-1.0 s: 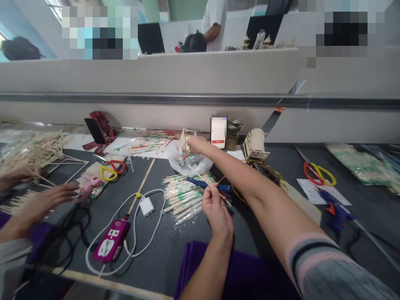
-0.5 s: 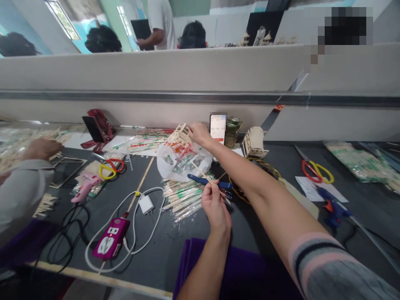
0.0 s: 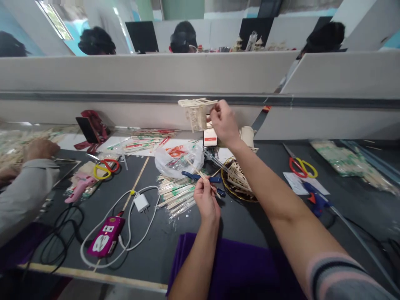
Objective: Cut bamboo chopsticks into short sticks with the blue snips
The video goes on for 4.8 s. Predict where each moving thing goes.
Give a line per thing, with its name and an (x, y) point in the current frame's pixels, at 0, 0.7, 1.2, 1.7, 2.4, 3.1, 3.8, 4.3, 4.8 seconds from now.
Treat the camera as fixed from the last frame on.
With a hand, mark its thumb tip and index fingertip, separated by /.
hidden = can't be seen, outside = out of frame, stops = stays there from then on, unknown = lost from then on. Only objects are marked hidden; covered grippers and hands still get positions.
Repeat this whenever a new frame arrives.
wooden stick lattice model: (198, 112) (291, 132) (280, 138) (272, 143) (268, 141) (275, 144) stops
bare bamboo chopsticks: (204, 178) (211, 181) (210, 179) (210, 177) (211, 177) (214, 181) (214, 178) stops
blue snips: (201, 178) (206, 178) (207, 176) (208, 176) (209, 176) stops
clear glue sticks: (217, 162) (217, 162) (217, 162) (217, 162) (217, 162) (225, 167) (261, 117) (240, 121) (254, 118)
left hand: (209, 177)/(208, 178) (214, 177)/(212, 176) (215, 176)/(213, 176) (215, 176)/(213, 176) (216, 176)/(214, 177) stops
right hand: (211, 109)/(207, 110) (297, 134)/(302, 141) unknown

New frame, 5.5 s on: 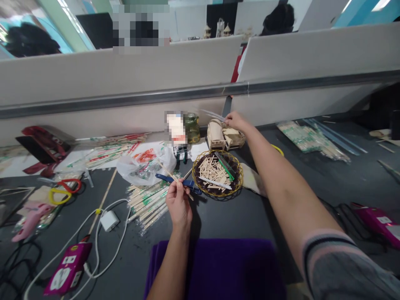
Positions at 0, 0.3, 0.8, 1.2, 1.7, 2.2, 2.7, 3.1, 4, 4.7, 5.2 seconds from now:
bare bamboo chopsticks: (176, 180) (176, 181) (178, 182) (174, 178) (171, 181) (181, 184) (184, 189) (216, 208) (160, 193) (167, 185) (168, 181)
blue snips: (176, 181) (175, 180) (177, 181) (178, 181) (189, 180) (197, 181) (196, 178) (215, 193) (201, 210) (205, 216) (205, 216)
clear glue sticks: (214, 115) (216, 121) (217, 122) stops
green utility knife: (226, 167) (226, 167) (226, 167) (226, 170) (225, 162) (225, 162) (226, 169) (226, 169) (226, 169) (226, 169) (221, 160)
left hand: (182, 182)/(182, 181) (182, 182)/(182, 181) (184, 182)/(183, 181) (184, 187)/(184, 185) (184, 197)/(185, 194) (193, 198)/(193, 199) (192, 205)/(193, 205) (220, 217)/(223, 217) (167, 193)/(169, 191) (174, 191)/(176, 188) (176, 190)/(178, 188)
right hand: (224, 122)/(225, 124) (223, 128)/(224, 130) (229, 131)/(227, 126) (224, 159)/(220, 158) (227, 166)/(228, 162) (228, 166)/(229, 165) (212, 180)/(204, 176) (214, 222)/(205, 191) (207, 225)/(208, 200) (238, 189)/(231, 188) (224, 162)/(225, 159)

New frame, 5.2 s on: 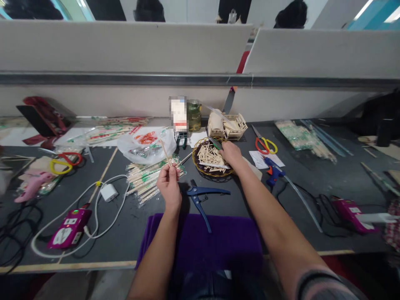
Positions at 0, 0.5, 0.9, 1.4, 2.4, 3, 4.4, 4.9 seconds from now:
bare bamboo chopsticks: (167, 157) (170, 156) (172, 158) (171, 158) (176, 156) (178, 157) stops
green utility knife: (217, 146) (232, 111) (226, 117) (229, 120) stops
red and yellow scissors: (264, 144) (264, 144) (264, 144) (264, 144) (264, 144) (264, 144) hidden (265, 134)
white measuring stick: (212, 166) (212, 166) (212, 166) (212, 166) (213, 152) stops
left hand: (174, 165)/(175, 165) (177, 166)/(178, 166) (178, 167)/(179, 167) (176, 166)/(178, 166) (181, 165)/(182, 165) (184, 165)/(185, 166) stops
right hand: (221, 150)/(222, 148) (234, 117)/(233, 113) (230, 122)/(229, 120) (235, 131)/(231, 130) (223, 152)/(221, 152) (224, 151)/(222, 152) unknown

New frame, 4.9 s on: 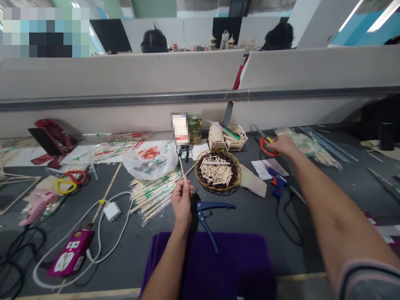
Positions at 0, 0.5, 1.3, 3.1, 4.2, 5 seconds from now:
bare bamboo chopsticks: (183, 172) (183, 173) (184, 174) (183, 172) (184, 177) (179, 186)
red and yellow scissors: (267, 144) (258, 145) (253, 143) (231, 141) (236, 141) (236, 141)
beige sandpaper sheet: (253, 182) (253, 182) (253, 182) (253, 182) (253, 182) (250, 174)
right hand: (267, 146)/(272, 149) (258, 145)/(262, 148) (254, 144)/(258, 146) (231, 141)/(237, 139) (205, 182)/(202, 180) (248, 180)/(245, 178)

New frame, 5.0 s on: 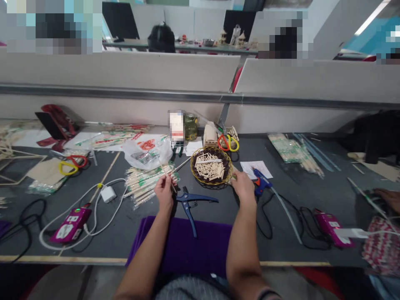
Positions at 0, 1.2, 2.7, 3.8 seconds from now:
bare bamboo chopsticks: (169, 178) (175, 172) (171, 164) (143, 182)
blue snips: (188, 202) (188, 202) (193, 201) (206, 203)
beige sandpaper sheet: (235, 173) (244, 162) (245, 156) (245, 156)
left hand: (172, 175)/(172, 175) (180, 178)/(180, 177) (172, 170)/(174, 173) (151, 180)/(150, 186)
right hand: (233, 179)/(231, 176) (245, 157)/(249, 156) (195, 215)/(194, 193) (207, 193)/(203, 190)

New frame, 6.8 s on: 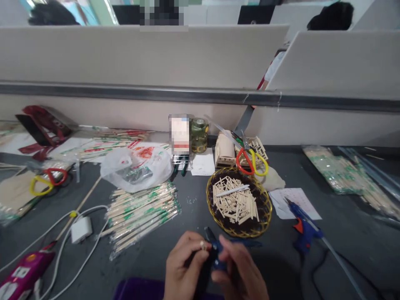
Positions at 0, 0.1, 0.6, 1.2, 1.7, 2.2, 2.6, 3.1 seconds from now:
bare bamboo chopsticks: (204, 246) (211, 244) (212, 250) (181, 242) (187, 226) (190, 211) (199, 219) (207, 227)
blue snips: (216, 252) (216, 252) (216, 252) (220, 253) (215, 272) (207, 269) stops
left hand: (207, 249)/(214, 252) (208, 250)/(216, 251) (208, 256)/(210, 255) (182, 236)/(181, 224) (196, 235)/(192, 225) (194, 228)/(195, 225) (200, 233)/(201, 230) (207, 239)/(207, 235)
right hand: (214, 275)/(215, 244) (213, 269)/(210, 247) (212, 264)/(212, 244) (234, 277)/(228, 259) (225, 264)/(222, 260) (208, 241)/(201, 235) (212, 239)/(205, 231) (201, 237)/(196, 231)

